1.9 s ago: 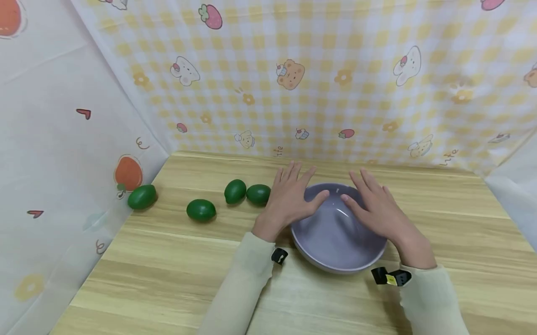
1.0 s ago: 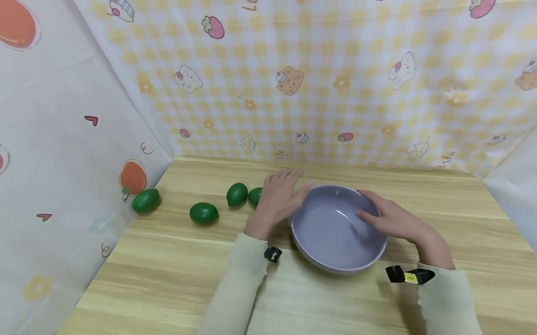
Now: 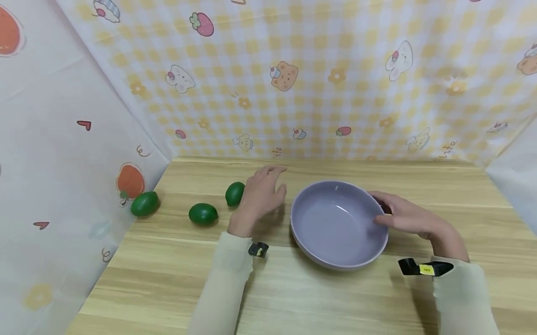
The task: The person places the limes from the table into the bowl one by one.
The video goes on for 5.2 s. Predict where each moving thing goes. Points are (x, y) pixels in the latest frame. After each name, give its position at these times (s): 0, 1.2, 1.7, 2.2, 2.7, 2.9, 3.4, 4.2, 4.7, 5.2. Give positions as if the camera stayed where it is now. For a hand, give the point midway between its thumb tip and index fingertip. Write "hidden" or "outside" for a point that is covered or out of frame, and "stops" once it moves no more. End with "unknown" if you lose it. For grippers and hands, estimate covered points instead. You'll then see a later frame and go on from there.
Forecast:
green lime: hidden (265, 194) (265, 194) (265, 194) (267, 193) (268, 192) (268, 184) (270, 176) (274, 174) (279, 174)
left hand: (282, 176) (268, 194) (265, 197) (266, 196) (268, 195) (269, 193) (270, 183) (272, 175) (277, 173) (282, 172)

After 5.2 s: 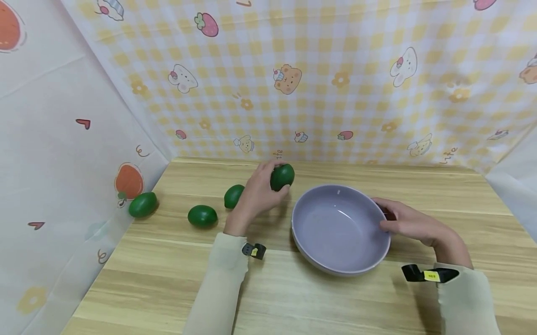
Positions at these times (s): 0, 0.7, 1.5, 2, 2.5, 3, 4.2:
green lime: (282, 177) (287, 174) (302, 176) (312, 179) (325, 186) (329, 191) (333, 202)
left hand: (284, 175) (290, 173) (304, 175) (314, 178) (328, 185) (334, 191) (338, 204)

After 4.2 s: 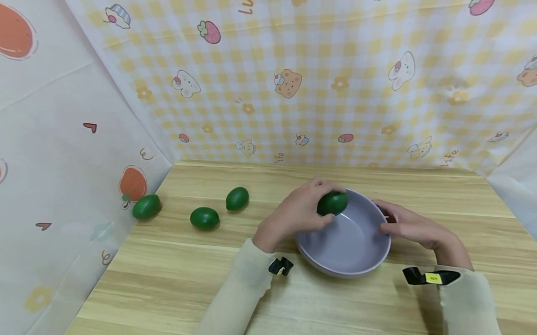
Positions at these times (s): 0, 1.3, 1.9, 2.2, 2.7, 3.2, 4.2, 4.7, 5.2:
green lime: (332, 203) (357, 225) stops
left hand: (338, 205) (343, 203) (341, 203) (338, 201) (330, 197) (307, 182) (287, 180) (280, 186) (268, 188)

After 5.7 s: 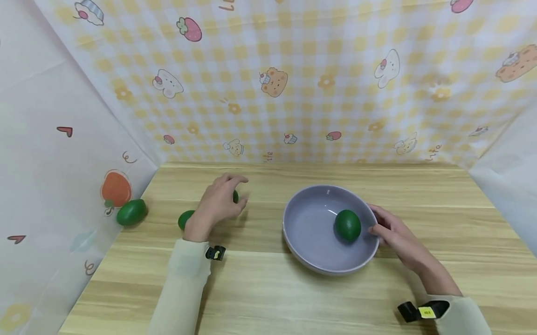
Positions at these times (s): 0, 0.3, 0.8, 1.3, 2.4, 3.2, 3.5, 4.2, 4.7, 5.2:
green lime: (234, 196) (234, 196) (231, 197) (232, 199) (235, 198) (241, 194) (238, 194) (239, 192) (250, 190) (264, 185)
left hand: (243, 191) (240, 193) (234, 195) (233, 199) (236, 197) (244, 193) (244, 192) (248, 189) (251, 186) (259, 183)

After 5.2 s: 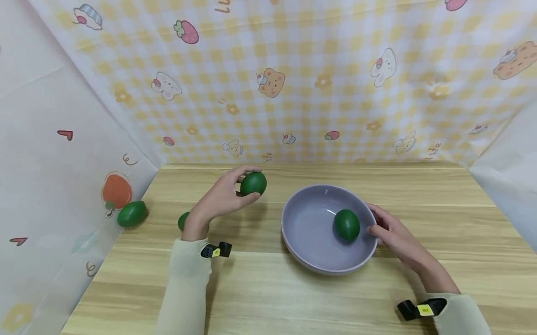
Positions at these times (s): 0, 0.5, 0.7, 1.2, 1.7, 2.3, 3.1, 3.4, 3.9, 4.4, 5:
green lime: (253, 184) (261, 183) (265, 182) (273, 182) (274, 182) (282, 186) (295, 190) (303, 190) (308, 190) (309, 192) (315, 235)
left hand: (258, 184) (265, 182) (270, 182) (277, 182) (279, 182) (287, 185) (300, 191) (307, 191) (313, 190) (314, 191) (320, 192)

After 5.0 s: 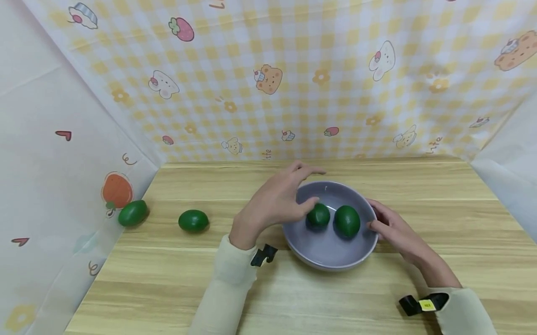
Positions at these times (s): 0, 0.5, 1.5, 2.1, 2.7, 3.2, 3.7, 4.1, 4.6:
left hand: (319, 188) (314, 188) (293, 188) (272, 188) (242, 195) (223, 195) (214, 198) (210, 201) (206, 208)

